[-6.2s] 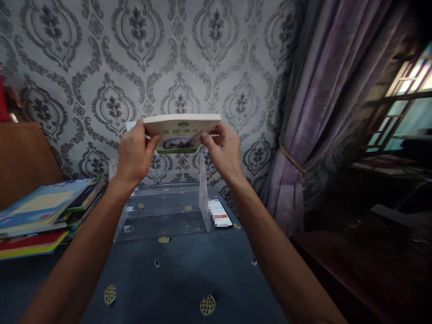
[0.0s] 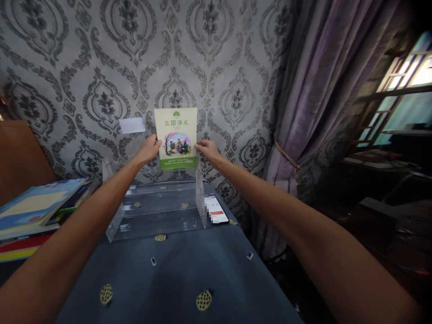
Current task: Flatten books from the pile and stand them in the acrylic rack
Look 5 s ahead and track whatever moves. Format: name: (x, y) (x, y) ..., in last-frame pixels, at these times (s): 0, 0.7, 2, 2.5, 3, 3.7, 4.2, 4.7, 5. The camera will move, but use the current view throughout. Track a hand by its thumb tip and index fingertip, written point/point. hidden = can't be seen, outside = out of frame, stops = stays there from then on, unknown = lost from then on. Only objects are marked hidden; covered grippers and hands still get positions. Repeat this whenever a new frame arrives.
left hand: (160, 141)/(161, 143) (160, 145)/(161, 145) (161, 146)/(161, 143) (162, 145)/(161, 143) (162, 141)/(157, 140) (194, 215)/(206, 218) outside/(83, 272) unknown
right hand: (195, 146)/(194, 147) (195, 147)/(193, 148) (195, 148)/(194, 145) (195, 148)/(193, 145) (194, 146)/(194, 143) (181, 180)/(175, 179) unknown

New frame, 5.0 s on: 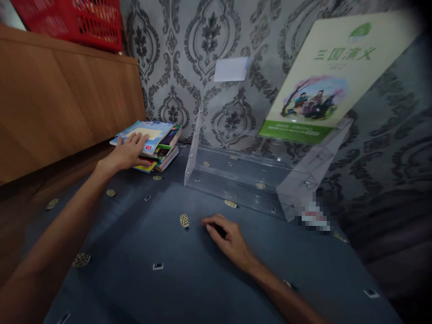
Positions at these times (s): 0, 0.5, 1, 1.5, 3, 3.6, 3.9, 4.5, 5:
light blue fairy tale book: (143, 136) (142, 138) (165, 198) (213, 268) (234, 280) (240, 295) (242, 302) outside (256, 259)
left hand: (153, 159)/(149, 136) (142, 152)/(148, 142) (170, 224)/(178, 211) outside/(235, 299) (218, 222)/(221, 213) (210, 237)/(218, 228) (208, 240)/(217, 231) (209, 242)/(216, 232) (207, 242)/(213, 234)
right hand: (207, 225)/(199, 225) (207, 224)/(200, 225) (206, 212)/(194, 207) (230, 224)/(230, 214) (245, 249)/(242, 224) outside/(255, 274) outside outside (344, 290)/(310, 280)

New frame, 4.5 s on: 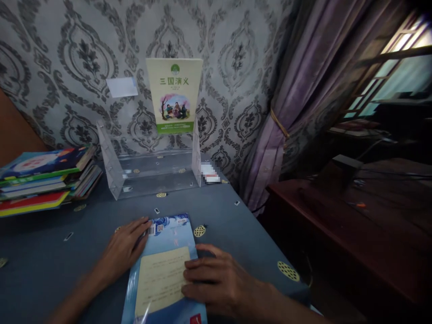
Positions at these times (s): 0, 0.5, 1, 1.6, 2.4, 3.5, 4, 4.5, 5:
light blue fairy tale book: (164, 274) (158, 220) (151, 227) (147, 249) (151, 249) (145, 254) stops
left hand: (144, 235)/(152, 223) (136, 235)/(145, 226) (122, 217)/(124, 224) (120, 227)/(116, 231) (141, 223)/(149, 215) unknown
right hand: (193, 312)/(180, 292) (179, 205)/(176, 212) (178, 205)/(182, 202) (174, 215)/(171, 212) (174, 213)/(166, 206) (176, 217)/(169, 207) (183, 216)/(173, 210) (197, 226)/(186, 221) (200, 228)/(189, 224)

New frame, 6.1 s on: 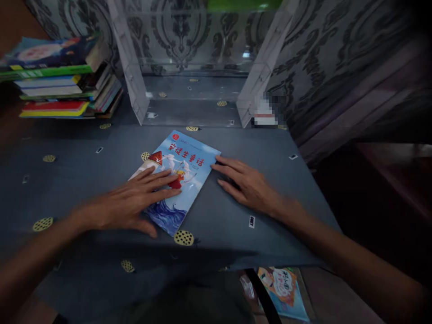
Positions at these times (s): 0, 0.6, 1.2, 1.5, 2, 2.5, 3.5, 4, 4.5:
light blue fairy tale book: (173, 177) (166, 171) (166, 174) (164, 180) (159, 188) (157, 189) (159, 195) (163, 202) (164, 189)
left hand: (160, 227)/(182, 190) (172, 216)/(182, 197) (173, 217)/(179, 199) (171, 219)/(178, 200) (169, 215)/(176, 197) (170, 217)/(174, 196) (165, 226)/(176, 210) (182, 239)/(188, 217) (198, 227)/(202, 203)
right hand: (219, 180)/(209, 168) (202, 167)/(191, 156) (197, 201)/(184, 197) (196, 212)/(183, 206) (196, 213)/(181, 208) (200, 215)/(180, 215) (221, 190)/(208, 177) (226, 188)/(212, 179) (210, 189)/(202, 180)

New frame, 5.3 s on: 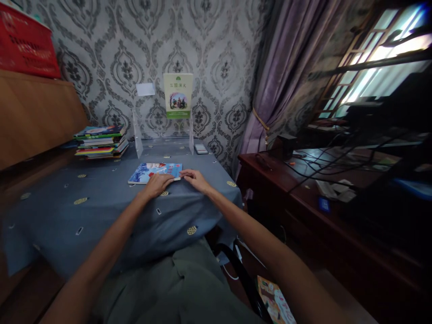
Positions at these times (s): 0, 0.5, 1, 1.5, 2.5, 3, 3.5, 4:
light blue fairy tale book: (157, 173) (157, 174) (157, 174) (156, 174) (160, 172) (166, 168) (164, 171) (168, 173)
left hand: (174, 180)/(176, 179) (172, 179)/(175, 179) (172, 180)/(175, 179) (172, 183)/(175, 180) (143, 177)/(143, 181) (155, 174)/(157, 173) (157, 176)/(158, 171) (159, 174)/(154, 171)
right hand: (184, 178)/(178, 174) (183, 177)/(178, 173) (182, 176)/(178, 173) (180, 184)/(175, 184) (179, 183)/(180, 181) (165, 177)/(165, 175) (176, 176)/(177, 170) (185, 169)/(182, 163)

